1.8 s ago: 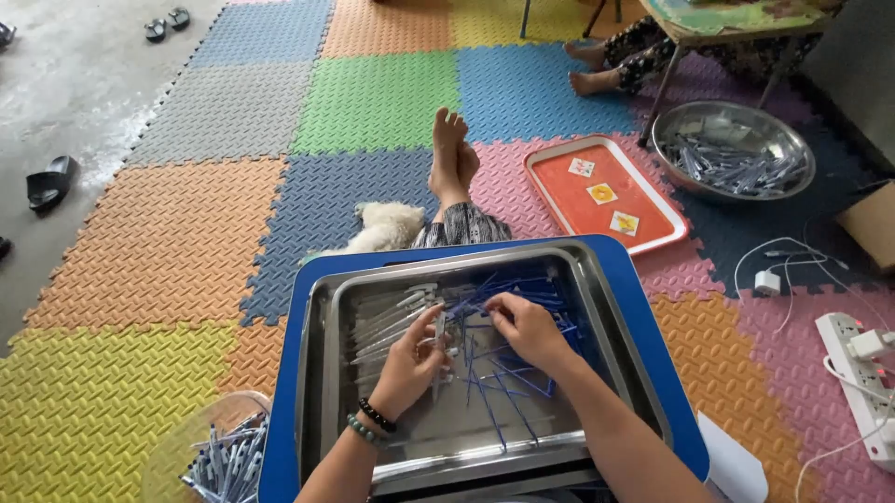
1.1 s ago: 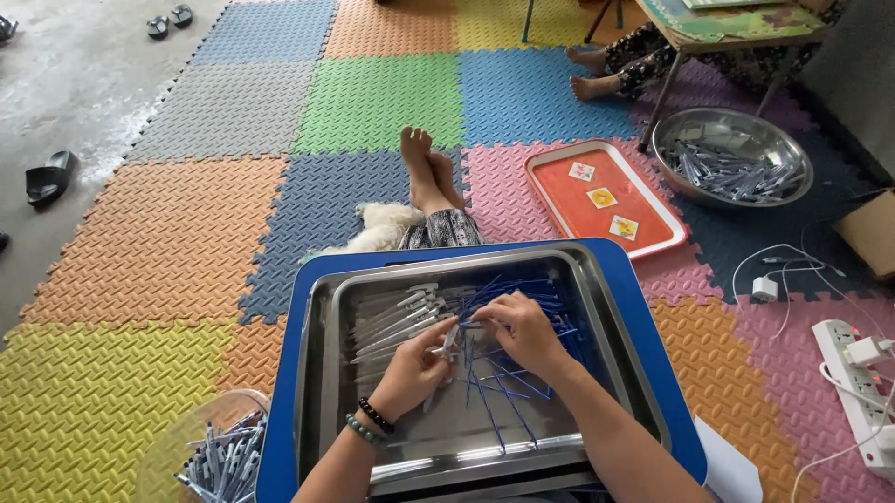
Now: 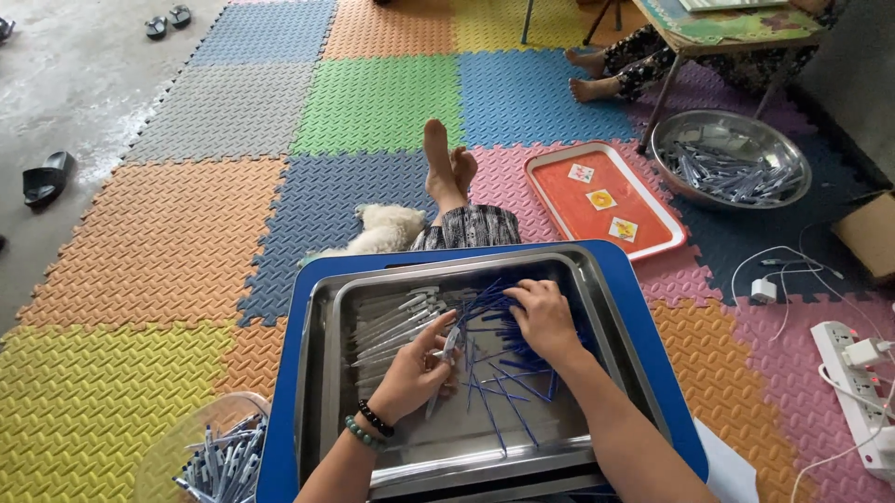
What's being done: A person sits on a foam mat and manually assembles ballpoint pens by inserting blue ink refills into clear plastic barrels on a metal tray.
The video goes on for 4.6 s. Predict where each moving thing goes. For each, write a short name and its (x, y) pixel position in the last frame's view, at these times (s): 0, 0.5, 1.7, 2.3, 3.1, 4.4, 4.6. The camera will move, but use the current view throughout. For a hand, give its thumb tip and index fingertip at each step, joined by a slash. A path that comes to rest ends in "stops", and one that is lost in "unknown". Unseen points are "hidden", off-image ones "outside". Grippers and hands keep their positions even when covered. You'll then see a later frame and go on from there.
left hand: (449, 367)/(457, 311) (441, 364)/(447, 317) (441, 362)/(448, 318) (442, 363)/(450, 319) (451, 361)/(456, 325) (462, 370)/(468, 347) (463, 370)/(472, 351)
right hand: (515, 310)/(506, 291) (519, 311)/(525, 302) (526, 328)/(531, 326) (526, 339)/(530, 336) (499, 319)/(496, 317) (481, 327)/(469, 308) (479, 330)/(481, 321)

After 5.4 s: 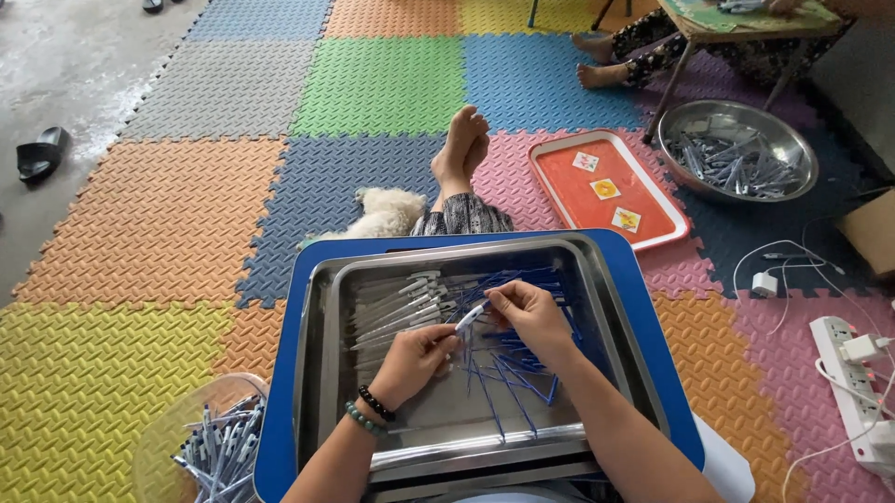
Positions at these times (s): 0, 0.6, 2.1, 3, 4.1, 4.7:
left hand: (455, 345)/(461, 333) (453, 340)/(460, 331) (303, 341)/(297, 319) (445, 363)/(437, 365) (452, 332)/(453, 310) (467, 331)/(466, 313)
right hand: (493, 294)/(488, 298) (486, 299)/(484, 310) (484, 323)/(490, 321) (477, 327)/(470, 313) (482, 298)/(476, 285) (470, 303)/(472, 296)

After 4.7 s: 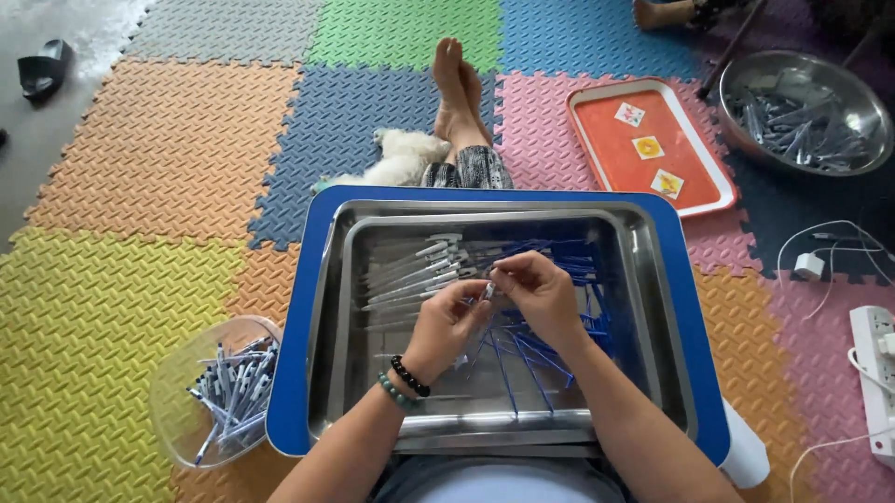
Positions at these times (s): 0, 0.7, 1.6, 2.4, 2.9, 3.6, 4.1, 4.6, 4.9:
clear pen barrel with white clip: (485, 293) (485, 296) (461, 282) (460, 281) (464, 285) (490, 307) (479, 299) (474, 290) (469, 286)
bunch of blue refills and pen parts: (566, 321) (566, 321) (566, 321) (566, 321) (566, 321) (566, 321) (566, 321) (540, 335) (515, 306)
left hand: (490, 306)/(490, 287) (488, 303)/(490, 284) (471, 286)/(472, 255) (466, 289)/(464, 260) (470, 293)/(468, 266) (489, 321)/(496, 294) (484, 310)/(490, 273) (480, 300)/(483, 267) (476, 295)/(476, 264)
right hand: (495, 277)/(498, 269) (495, 282)/(498, 272) (520, 288)/(515, 280) (499, 309)/(504, 303) (530, 269)/(527, 263) (531, 266)/(539, 247) (524, 293)/(526, 285) (582, 382)/(572, 318) (525, 303)/(520, 256)

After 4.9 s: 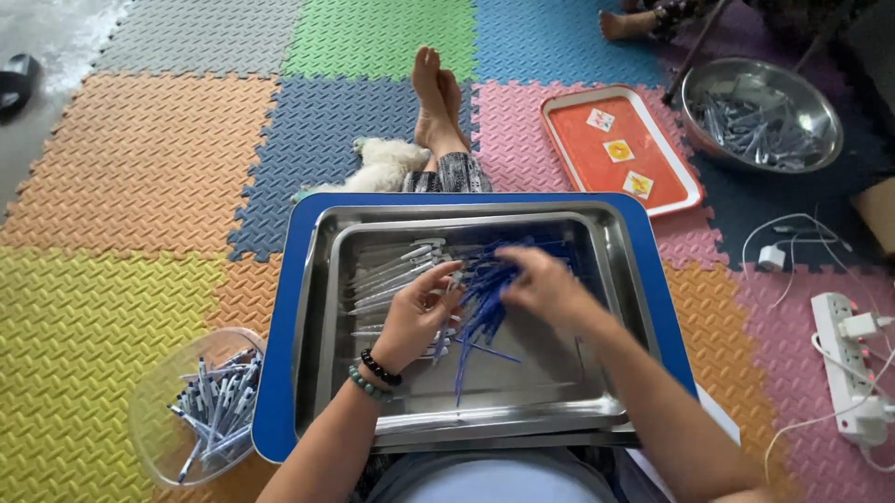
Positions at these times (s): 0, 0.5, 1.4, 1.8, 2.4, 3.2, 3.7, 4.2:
clear pen barrel with white clip: (452, 285) (452, 286) (461, 291) (452, 283) (469, 296) (466, 294) (474, 285) (474, 283)
short blue pen plunger: hidden (533, 326) (472, 255) (463, 274) (485, 261) (476, 262) (489, 258) (488, 261)
left hand: (458, 293)/(458, 263) (457, 295)/(459, 264) (466, 305)/(465, 276) (457, 296)/(455, 263) (471, 310)/(472, 284) (468, 306)/(469, 285) (468, 309)/(472, 300) (465, 307)/(471, 298)
right hand: (506, 300)/(499, 255) (546, 335)/(549, 330) (469, 261)/(474, 232) (470, 280)/(467, 270) (478, 266)/(480, 259) (470, 280)/(476, 239) (491, 251)/(494, 234) (496, 245)/(489, 250)

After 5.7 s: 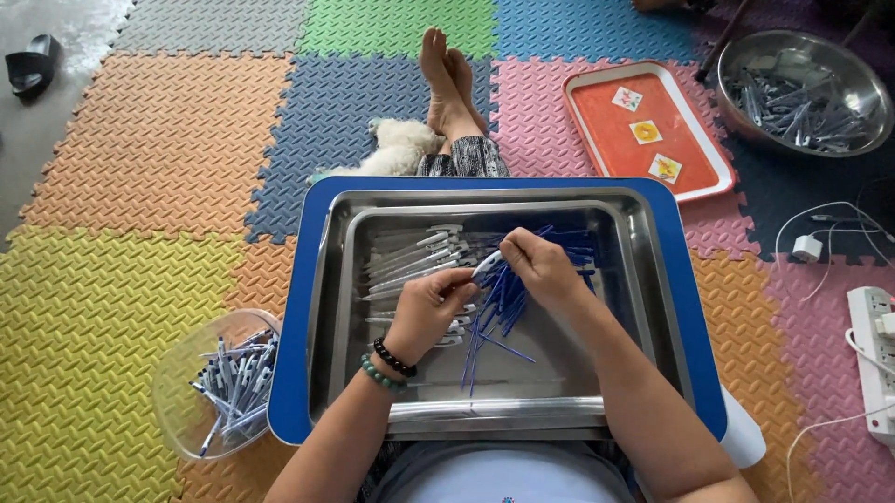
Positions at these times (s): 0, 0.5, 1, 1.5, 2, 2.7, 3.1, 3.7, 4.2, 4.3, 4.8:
clear pen barrel with white clip: (484, 267) (487, 266) (488, 270) (399, 250) hidden hidden hidden hidden hidden hidden hidden
clear pen barrel with white clip: (445, 341) (445, 341) (445, 341) (445, 341) (445, 341) (444, 338) (480, 269) (462, 272) (461, 270) (461, 272) (477, 278)
blue ink refill: hidden hidden hidden hidden hidden (468, 262) (484, 239) hidden hidden hidden hidden
left hand: (471, 289)/(475, 273) (469, 285)/(478, 273) (473, 293)/(477, 277) (385, 279)/(391, 256) (241, 326)/(220, 308) (429, 345)/(422, 341) (474, 299)/(468, 239) (465, 283)/(458, 245) (468, 281)/(455, 243) (469, 281)/(456, 243) (475, 295)/(478, 256)
right hand: (504, 242)/(506, 262) (508, 244)/(503, 257) (507, 245)/(502, 254) (545, 226)/(538, 221) (497, 280)/(498, 276) (476, 263)/(481, 263) (495, 247)/(492, 233) (484, 269)/(480, 260) (479, 280)/(476, 272) (483, 268)/(479, 260) (488, 254)/(490, 245)

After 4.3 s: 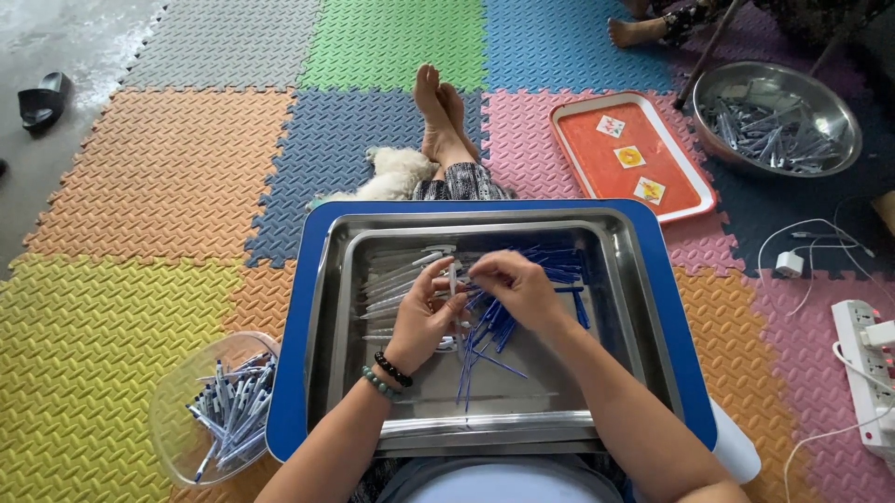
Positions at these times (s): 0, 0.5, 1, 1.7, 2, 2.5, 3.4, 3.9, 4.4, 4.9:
short blue pen plunger: hidden hidden hidden hidden hidden hidden hidden (543, 296) (500, 234) (489, 249)
left hand: (464, 295)/(451, 258) (470, 309)/(472, 271) (466, 303)/(465, 263) (457, 297)/(457, 264) (456, 295)/(455, 264) (458, 298)/(457, 265) (465, 310)/(470, 267) (467, 307)/(469, 265) (464, 297)/(467, 268) (469, 299)/(473, 273)
right hand: (477, 282)/(473, 274) (481, 269)/(483, 260) (506, 252)/(501, 254) (540, 267)/(541, 261) (543, 258)/(544, 254) (531, 253)/(530, 247) (575, 294)/(577, 279) (551, 314)/(546, 287) (498, 250)/(503, 228) (492, 250)/(494, 225)

